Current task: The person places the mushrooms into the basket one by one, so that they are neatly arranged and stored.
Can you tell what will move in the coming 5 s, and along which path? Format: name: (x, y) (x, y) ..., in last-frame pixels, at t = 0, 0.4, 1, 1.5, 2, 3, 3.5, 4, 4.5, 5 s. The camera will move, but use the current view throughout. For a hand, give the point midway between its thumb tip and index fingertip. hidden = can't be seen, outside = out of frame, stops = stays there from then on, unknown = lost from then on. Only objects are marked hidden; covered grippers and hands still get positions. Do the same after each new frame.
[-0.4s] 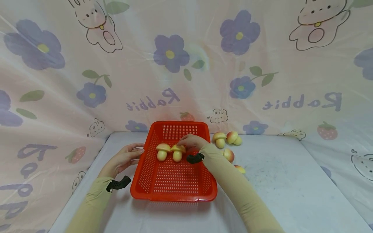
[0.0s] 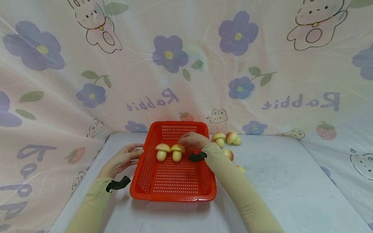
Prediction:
right hand: (180, 144) (185, 136) (200, 133) (215, 136) (231, 143) (246, 157) (243, 163) (240, 165) (240, 167) (238, 169)

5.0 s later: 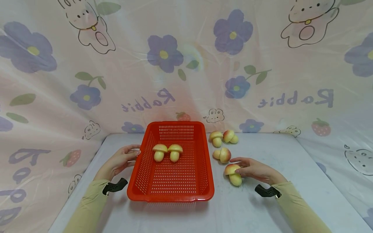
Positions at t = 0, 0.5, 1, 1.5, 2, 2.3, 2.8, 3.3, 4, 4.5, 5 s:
yellow toy mushroom with reddish cap: (234, 174) (234, 174) (234, 174) (237, 172) (236, 169) (234, 167) (228, 161) (222, 155) (210, 150) (203, 147) (198, 144)
right hand: (236, 168) (236, 168) (236, 168) (239, 166) (237, 163) (235, 160) (230, 154) (224, 149) (212, 144) (204, 142) (198, 138)

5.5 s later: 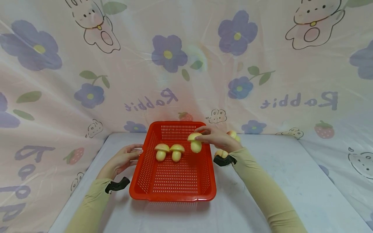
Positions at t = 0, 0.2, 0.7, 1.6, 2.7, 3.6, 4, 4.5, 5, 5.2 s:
yellow toy mushroom with reddish cap: (195, 142) (194, 142) (192, 142) (189, 147) (191, 149) (192, 152) stops
right hand: (196, 136) (194, 136) (191, 136) (188, 141) (190, 145) (194, 147) (193, 147) (194, 140) (193, 137) (195, 136)

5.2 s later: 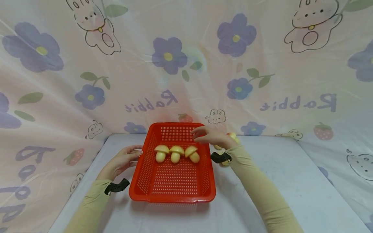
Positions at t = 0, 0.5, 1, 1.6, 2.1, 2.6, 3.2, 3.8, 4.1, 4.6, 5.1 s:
yellow toy mushroom with reddish cap: (224, 160) (224, 160) (224, 160) (224, 160) (224, 160) (223, 156) (224, 155) (225, 153) (227, 152) stops
right hand: (195, 138) (211, 134) (223, 141) (231, 150) (228, 155) (228, 158) (228, 156) (230, 152) (231, 150) stops

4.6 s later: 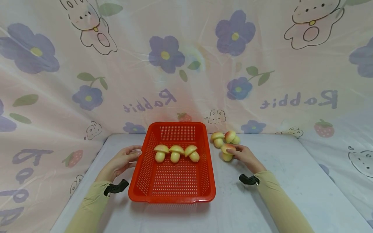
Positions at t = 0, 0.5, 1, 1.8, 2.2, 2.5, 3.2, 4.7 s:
yellow toy mushroom with reddish cap: (228, 152) (228, 152) (230, 151) (230, 145) (225, 142) (218, 140) (200, 140) (170, 148)
right hand: (229, 149) (230, 146) (233, 146) (234, 140) (229, 135) (221, 134) (202, 134) (170, 142)

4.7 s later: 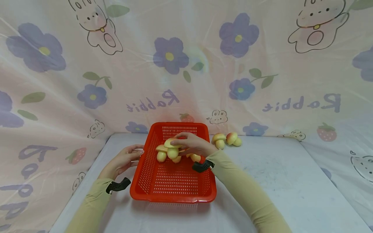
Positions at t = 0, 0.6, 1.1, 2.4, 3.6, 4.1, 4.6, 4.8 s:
yellow toy mushroom with reddish cap: (173, 148) (164, 159) (162, 163) (160, 169) (164, 172) (164, 172) (164, 172) (168, 175)
right hand: (173, 142) (163, 155) (160, 159) (159, 166) (164, 162) (169, 154) (171, 158) (170, 163)

